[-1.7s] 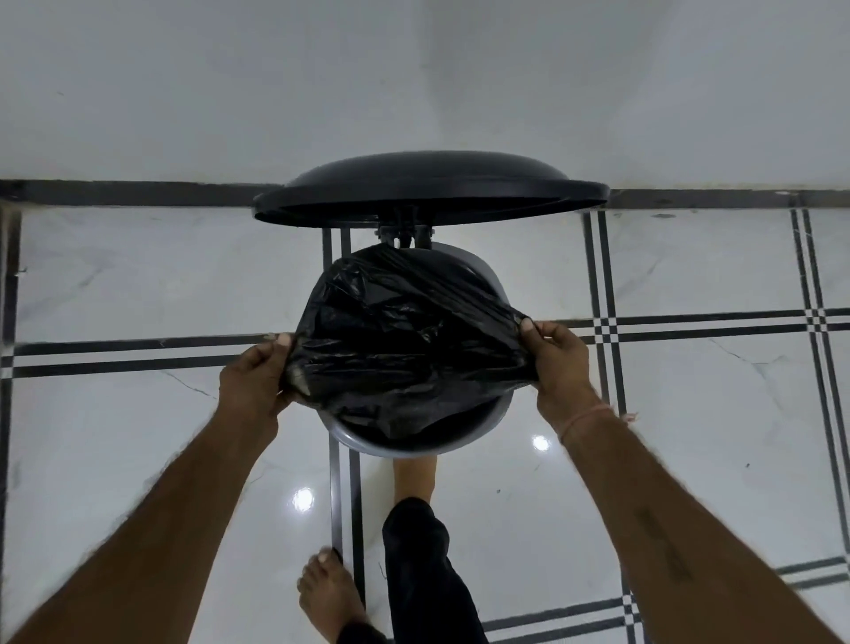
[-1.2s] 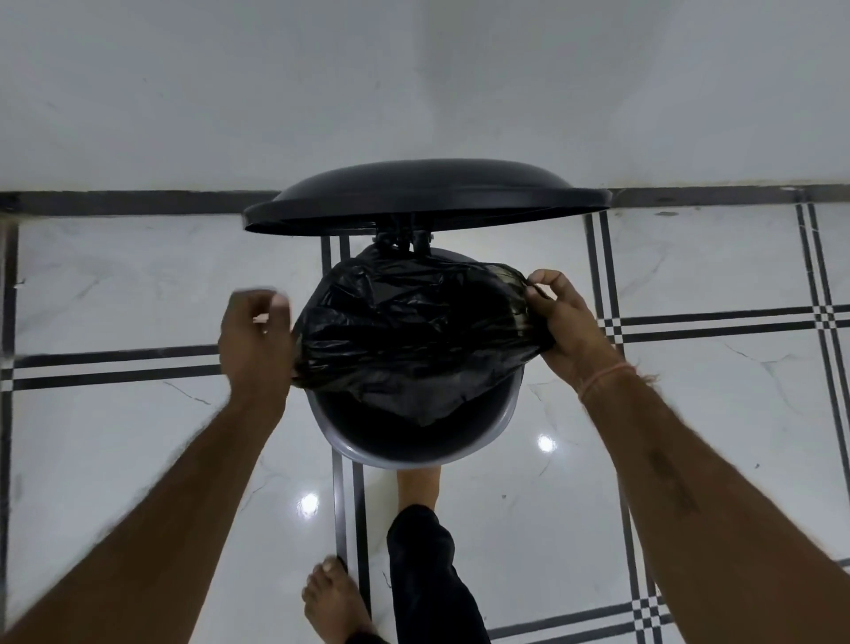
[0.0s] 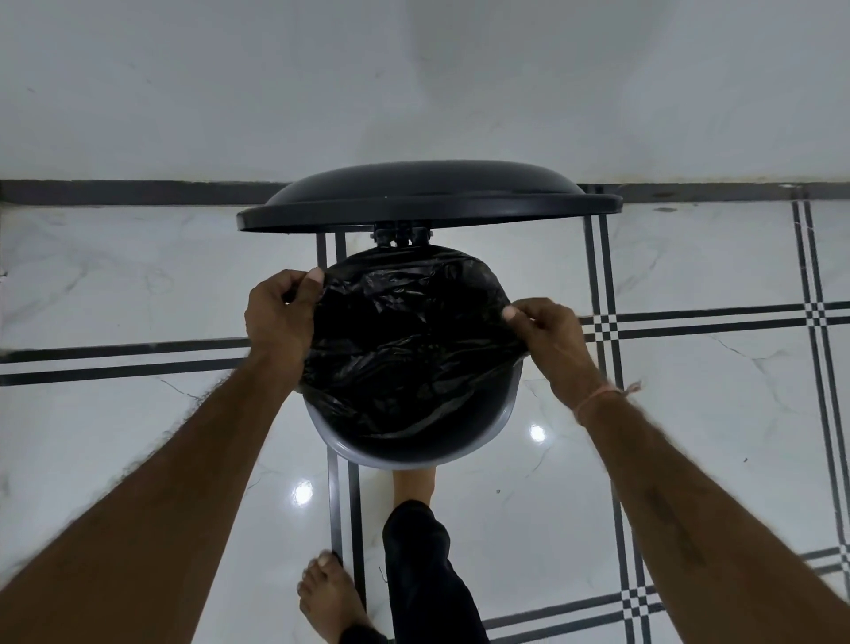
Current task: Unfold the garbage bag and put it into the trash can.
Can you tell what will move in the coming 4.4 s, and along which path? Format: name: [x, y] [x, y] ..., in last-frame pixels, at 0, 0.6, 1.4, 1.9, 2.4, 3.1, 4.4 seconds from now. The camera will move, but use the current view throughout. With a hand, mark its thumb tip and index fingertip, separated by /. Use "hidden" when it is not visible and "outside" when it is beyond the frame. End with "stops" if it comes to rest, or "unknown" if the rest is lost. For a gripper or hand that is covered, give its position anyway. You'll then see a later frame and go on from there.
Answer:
left hand: [316, 268]/[327, 285] [293, 353]/[295, 360] [313, 407]/[313, 405] [314, 423]/[321, 420] [308, 423]/[319, 429] [331, 426]/[334, 432] [304, 392]/[311, 393]
right hand: [504, 302]/[505, 324] [521, 362]/[520, 351] [506, 396]/[507, 395] [527, 413]/[517, 419] [513, 419]/[494, 428] [486, 440]/[458, 444] [520, 366]/[507, 377]

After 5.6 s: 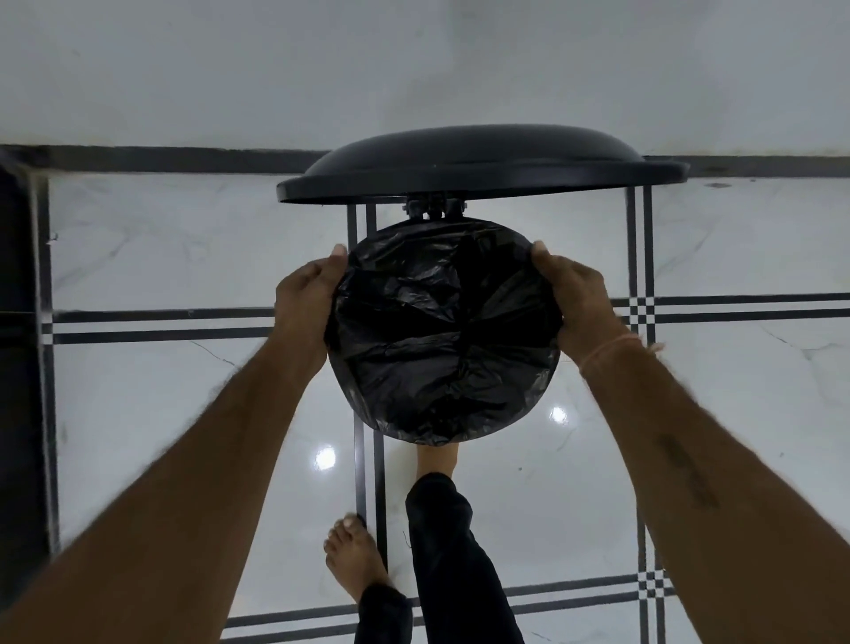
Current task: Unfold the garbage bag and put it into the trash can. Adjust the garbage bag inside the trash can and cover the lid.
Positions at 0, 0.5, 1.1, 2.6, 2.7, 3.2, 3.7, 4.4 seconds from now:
left hand: [346, 249]/[360, 272] [373, 228]/[377, 247] [348, 263]/[360, 249] [339, 266]/[355, 250] stops
right hand: [527, 248]/[517, 271] [490, 219]/[489, 245] [474, 279]/[481, 262] [416, 374]/[406, 365] [419, 399]/[414, 405] [412, 357]/[408, 343] [410, 284]/[416, 265] [464, 307]/[475, 308]

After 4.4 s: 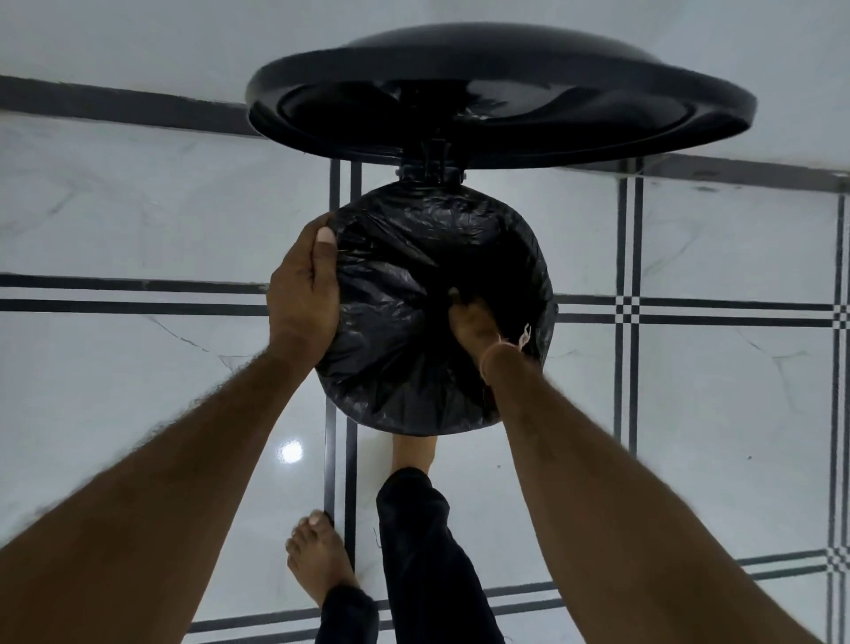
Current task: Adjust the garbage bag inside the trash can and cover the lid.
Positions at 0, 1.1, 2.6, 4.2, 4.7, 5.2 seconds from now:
left hand: [319, 229]/[340, 218] [323, 229]/[340, 220] [317, 212]/[330, 249] [330, 387]/[357, 387] unknown
right hand: [453, 292]/[464, 295] [437, 316]/[442, 301] [534, 218]/[511, 250] [518, 396]/[486, 396] unknown

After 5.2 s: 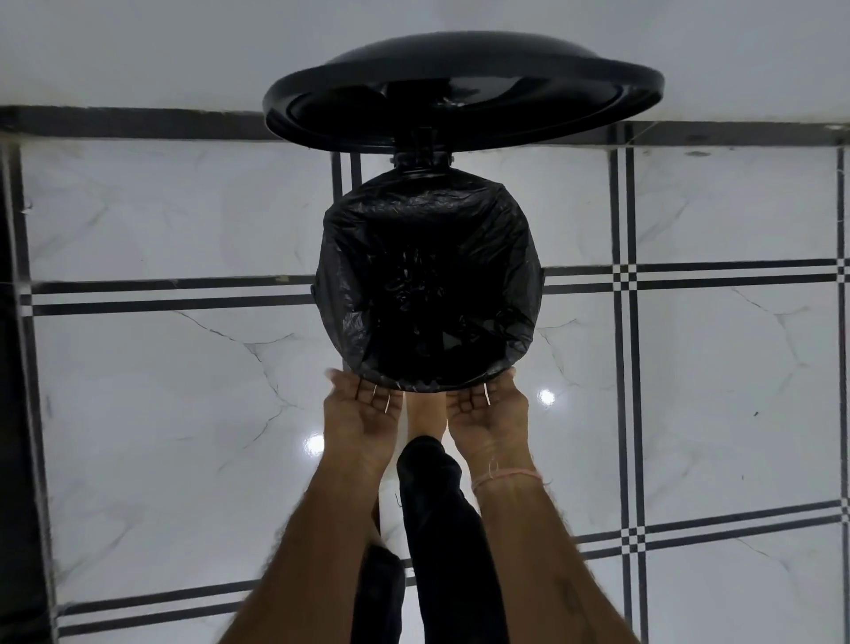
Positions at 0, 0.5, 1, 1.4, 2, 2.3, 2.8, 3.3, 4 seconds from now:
black garbage bag: [428, 280] [428, 279] [428, 278] [428, 277] [427, 280] [427, 279] [436, 303] [436, 303] hidden
black trash can lid: [462, 93] [462, 93] [462, 93] [462, 93] [462, 93] [462, 93] [462, 93] [456, 194] [438, 293]
left hand: [344, 356]/[375, 357] [345, 339]/[361, 343] [327, 302]/[353, 307] [336, 315]/[348, 316] [322, 302]/[345, 309] [312, 303]/[346, 315] [234, 167]/[263, 207] [369, 188]/[355, 193] [402, 343]/[331, 292]
right hand: [503, 363]/[479, 365] [533, 324]/[503, 327] [531, 303]/[511, 302] [535, 295]/[522, 295] [543, 284]/[513, 297] [545, 295]/[510, 304] [667, 172]/[627, 196] [564, 145]/[555, 174] [488, 326]/[543, 286]

